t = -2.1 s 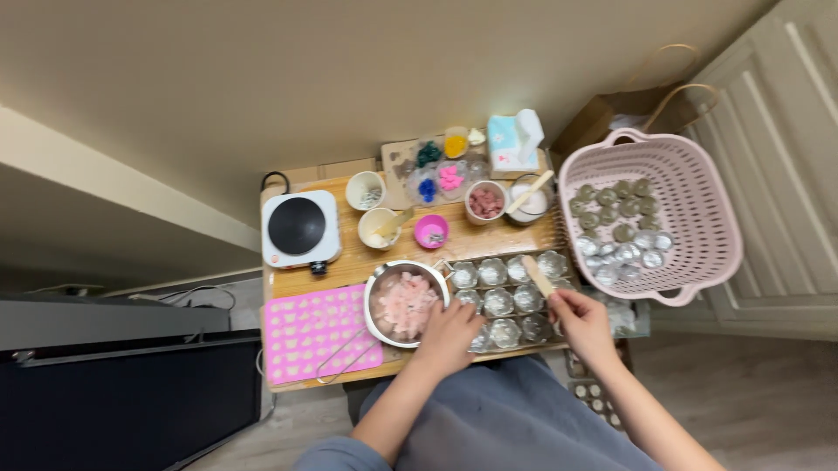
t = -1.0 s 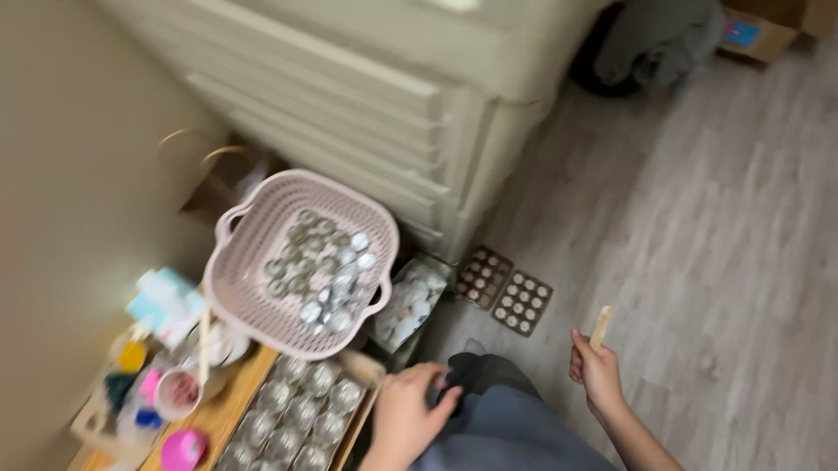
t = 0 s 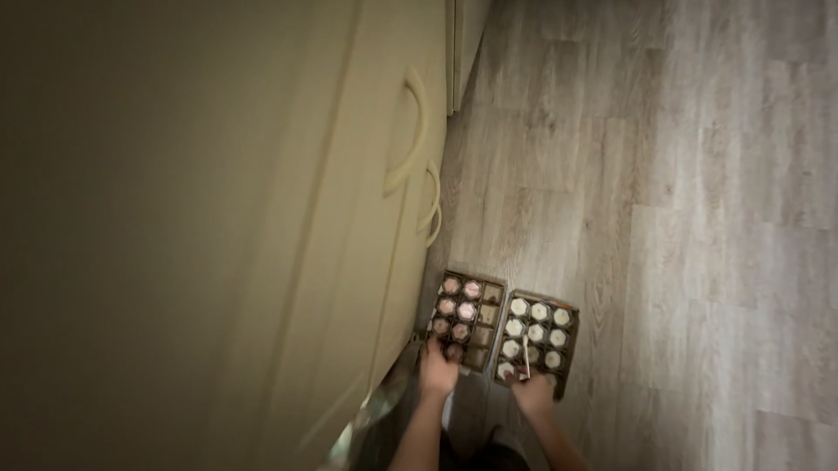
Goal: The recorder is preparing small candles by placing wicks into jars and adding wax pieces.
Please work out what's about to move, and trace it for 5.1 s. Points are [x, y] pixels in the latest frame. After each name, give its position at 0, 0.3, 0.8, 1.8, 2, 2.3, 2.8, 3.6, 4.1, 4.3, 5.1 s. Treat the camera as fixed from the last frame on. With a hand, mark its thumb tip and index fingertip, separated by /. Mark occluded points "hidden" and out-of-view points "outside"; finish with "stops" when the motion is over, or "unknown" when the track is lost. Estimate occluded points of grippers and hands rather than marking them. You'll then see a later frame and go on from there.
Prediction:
wooden craft stick: [526, 356] [513, 351] [496, 349] [556, 339] [553, 329] [551, 331] [595, 336] [689, 349] [763, 359] [700, 340] [635, 308]
cardboard divider tray of pink candles: [465, 321] [484, 327] [488, 341] [508, 340] [515, 334] [535, 330] [578, 325] [717, 369] [723, 428] [666, 404] [572, 328]
small glass jar of pink wax: hidden hidden hidden [465, 379] [471, 377] [487, 380] [516, 376] [574, 402] [570, 400] [539, 365] [494, 300]
left hand: [452, 352]/[435, 333] [452, 355]/[425, 331] [432, 345]/[421, 330] [439, 343]/[431, 342] [441, 342]/[433, 345] [450, 349]/[445, 350] [476, 339]/[468, 335] [543, 356]/[537, 349] [560, 353]/[558, 348] [543, 324]/[539, 320] [510, 283]/[505, 274]
right hand: [505, 373]/[518, 372] [494, 367]/[511, 363] [485, 372]/[495, 364] [527, 347]/[537, 340] [527, 340]/[540, 330] [530, 338]/[532, 339] [572, 342]/[567, 347] unknown

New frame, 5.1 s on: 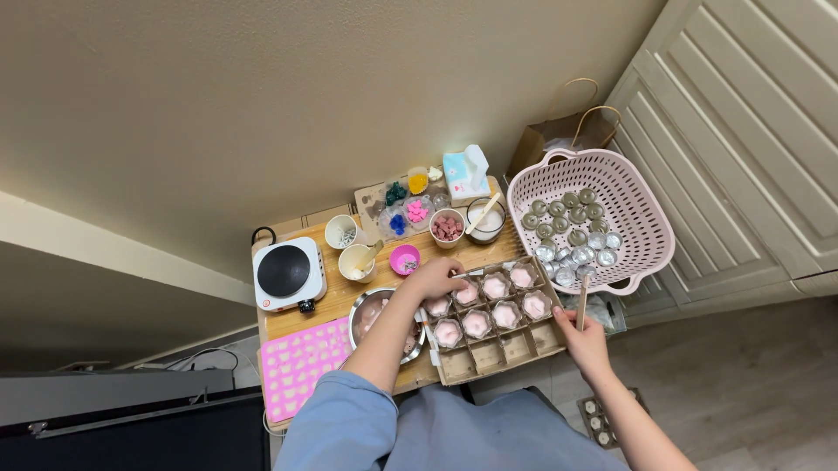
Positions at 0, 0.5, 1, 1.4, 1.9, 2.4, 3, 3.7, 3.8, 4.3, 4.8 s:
wooden craft stick: [581, 304] [594, 293] [623, 285] [615, 282] [617, 282] [620, 282] [610, 281] [619, 268] [614, 264] [549, 256] [465, 252]
cardboard divider tray of pink candles: [495, 321] [501, 311] [518, 298] [518, 296] [515, 295] [512, 294] [509, 287] [511, 295] stops
small glass jar of pink wax: [437, 304] [444, 294] [462, 281] [462, 280] [459, 278] [457, 277] [455, 269] [456, 273] [454, 272] [455, 279] [410, 297]
steel pot of pink wax chunks: [386, 326] [386, 326] [386, 326] [386, 326] [415, 308] [404, 310] stops
left hand: [465, 289]/[462, 281] [472, 275]/[468, 267] [491, 261]/[487, 254] [493, 261]/[487, 252] [420, 272]/[429, 261] [393, 281]/[410, 264] [429, 273]/[427, 253] [442, 283]/[456, 255] [441, 279]/[457, 254] [460, 299]/[452, 263] [427, 312]/[416, 282]
right hand: [558, 312]/[556, 321] [564, 299]/[567, 311] [588, 286]/[593, 299] [584, 284]/[590, 297] [585, 283]/[590, 296] [587, 282]/[592, 295] [580, 282]/[586, 293] [589, 279]/[587, 284] [586, 275]/[582, 281] [532, 271]/[524, 278] [475, 267]/[460, 282]

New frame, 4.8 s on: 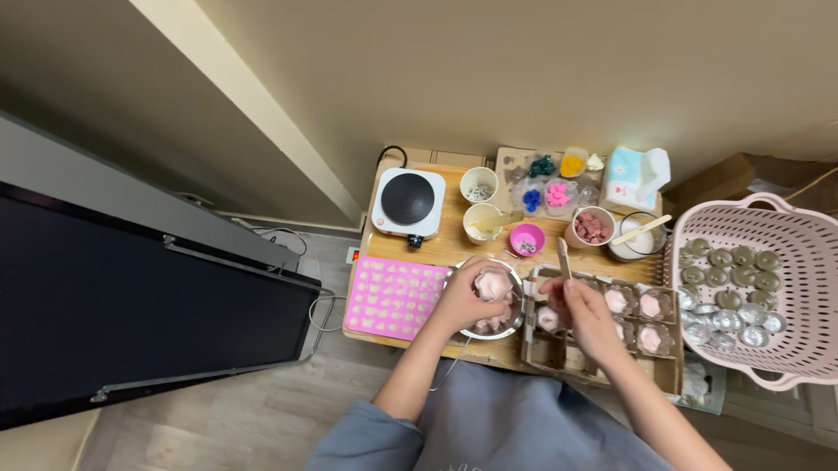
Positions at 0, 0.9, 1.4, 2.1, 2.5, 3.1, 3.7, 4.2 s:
wooden craft stick: [566, 264] [504, 281] [499, 296] [496, 293] [500, 286] [503, 281] [508, 276] [497, 282]
left hand: [504, 306]/[505, 272] [503, 299]/[493, 271] [495, 298]/[486, 278] [494, 311]/[489, 286] [490, 315]/[493, 287] [472, 290]/[479, 278] [479, 291]/[479, 256] [495, 295]/[487, 270]
right hand: [571, 284]/[544, 291] [544, 309]/[529, 273] [524, 315]/[525, 299] [526, 310]/[517, 294] [528, 299]/[518, 286] [523, 291]/[510, 274] [531, 292]/[534, 284] [524, 305]/[520, 285]

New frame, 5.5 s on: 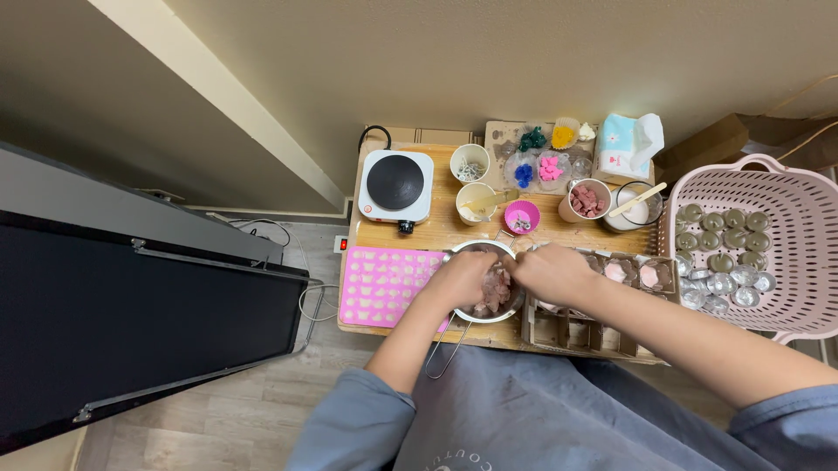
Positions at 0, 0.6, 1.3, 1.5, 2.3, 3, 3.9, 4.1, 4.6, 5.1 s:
wooden craft stick: hidden [493, 259] [497, 268] [500, 260] [496, 261] [499, 259] [504, 264] [505, 265] [498, 263] [501, 276]
small glass jar of pink wax: [495, 277] [484, 259] [492, 278] [487, 265] [488, 265] [492, 266] [484, 263] [483, 261] [488, 265] [492, 282]
left hand: [481, 285]/[491, 266] [500, 279]/[491, 254] [501, 293]/[502, 266] [500, 281]/[490, 256] [499, 275]/[491, 252] [503, 280]/[496, 251] [500, 274]/[486, 250] [499, 275]/[484, 247] [497, 274]/[487, 250] [497, 291]/[497, 270]
right hand: [524, 274]/[512, 262] [528, 284]/[518, 263] [523, 273]/[514, 266] [532, 272]/[524, 261] [526, 276]/[520, 266] [533, 275]/[521, 258] [545, 290]/[536, 258] [546, 297]/[536, 266] [537, 292]/[532, 272] [538, 293]/[523, 278]

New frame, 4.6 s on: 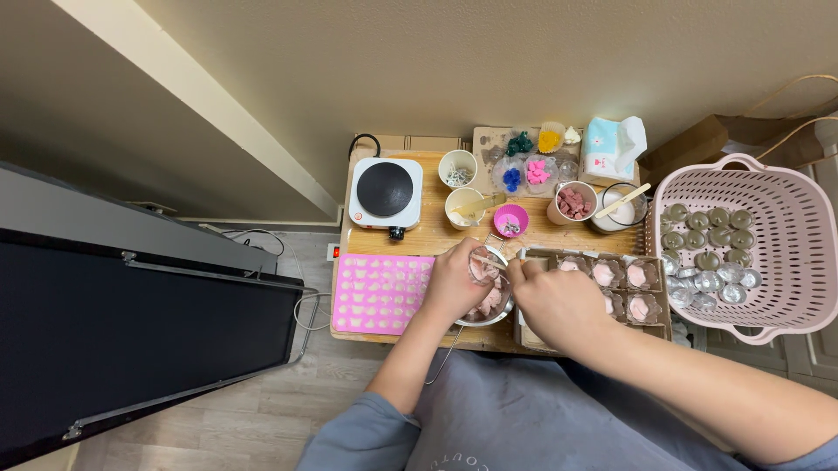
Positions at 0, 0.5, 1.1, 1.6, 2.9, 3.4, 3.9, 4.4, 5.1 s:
small glass jar of pink wax: [483, 264] [488, 282] [487, 273] [483, 258] [486, 268] [484, 266] [485, 288] [488, 281] [483, 277]
left hand: [492, 274]/[482, 249] [493, 290]/[493, 270] [497, 283]/[488, 259] [498, 276]/[485, 244] [499, 278]/[481, 252] [494, 273]/[484, 251] [493, 293]/[489, 271] [493, 290]/[491, 264] [472, 282]/[487, 259]
right hand: [533, 291]/[527, 271] [534, 291]/[519, 276] [517, 277]/[522, 273] [525, 275]/[523, 258] [539, 295]/[532, 267] [533, 290]/[524, 264] [533, 290]/[513, 282] [531, 276]/[516, 269] [523, 270]/[500, 258]

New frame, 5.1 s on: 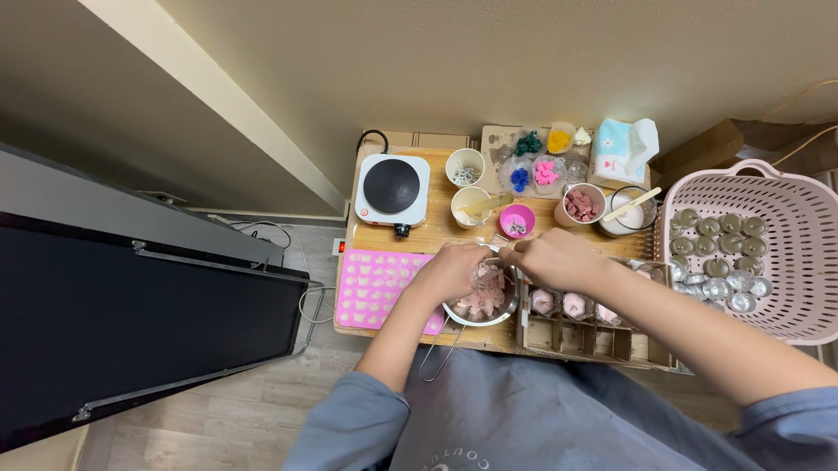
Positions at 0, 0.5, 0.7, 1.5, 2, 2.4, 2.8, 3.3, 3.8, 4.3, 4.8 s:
wooden craft stick: [496, 260] [503, 275] [504, 270] [503, 277] [503, 279] [511, 273] [508, 265] [500, 275] stops
small glass jar of pink wax: [486, 273] [482, 274] [481, 275] [485, 277] [485, 276] [478, 267] [479, 268] [487, 278] [487, 283] [484, 279] [468, 263]
left hand: [474, 278]/[490, 256] [471, 267]/[481, 262] [468, 279]/[480, 264] [481, 271]/[487, 268] [479, 268]/[486, 263] [476, 282]/[479, 247] [487, 285]/[477, 250] [496, 286]/[491, 263] [497, 297]/[495, 272] [473, 278]/[491, 266] [466, 276]/[472, 243]
right hand: [525, 268]/[503, 255] [532, 280]/[515, 267] [529, 281]/[518, 268] [524, 286]/[515, 274] [520, 287]/[519, 278] [529, 282]/[537, 280] [530, 277]/[532, 274] [527, 293]/[521, 279] [519, 286]/[515, 282] [514, 278]/[506, 271] [518, 283]/[519, 274]

